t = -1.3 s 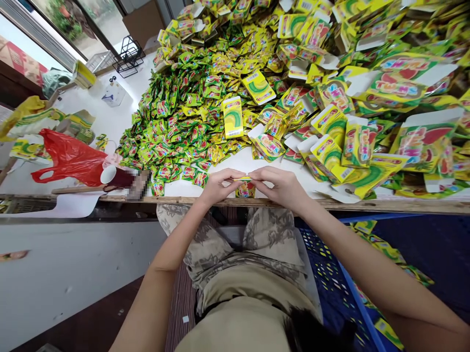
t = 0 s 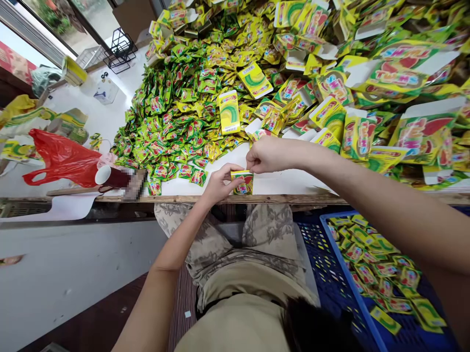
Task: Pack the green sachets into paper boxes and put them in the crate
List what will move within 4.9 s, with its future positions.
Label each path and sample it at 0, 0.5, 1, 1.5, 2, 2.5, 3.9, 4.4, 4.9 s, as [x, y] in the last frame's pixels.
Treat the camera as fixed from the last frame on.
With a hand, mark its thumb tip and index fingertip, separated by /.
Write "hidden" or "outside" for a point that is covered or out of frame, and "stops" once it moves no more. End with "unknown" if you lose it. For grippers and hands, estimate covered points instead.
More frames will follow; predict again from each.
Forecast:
dark red mug with white inside: [112, 177] [112, 177] [112, 177] [112, 177] [112, 177] [112, 177] [112, 177] [109, 183] [71, 175]
left hand: [244, 180]/[244, 171] [246, 182]/[243, 170] [244, 182]/[241, 165] [243, 180]/[241, 172] [243, 179]/[242, 174] [255, 181]/[243, 165] [101, 191]/[106, 191] [103, 187]/[107, 196] [68, 185]/[74, 192]
right hand: [250, 170]/[255, 174] [248, 171]/[254, 173] [250, 169]/[253, 172] [253, 173]/[255, 178] [252, 180]/[249, 178] [252, 169]/[260, 161] unknown

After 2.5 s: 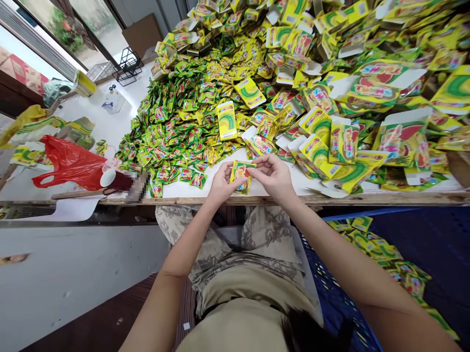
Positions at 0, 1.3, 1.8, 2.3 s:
dark red mug with white inside: [116, 180] [116, 180] [114, 186] [80, 176]
left hand: [250, 182]/[240, 168] [106, 193]/[110, 194] [108, 190]/[110, 198] [77, 186]/[82, 193]

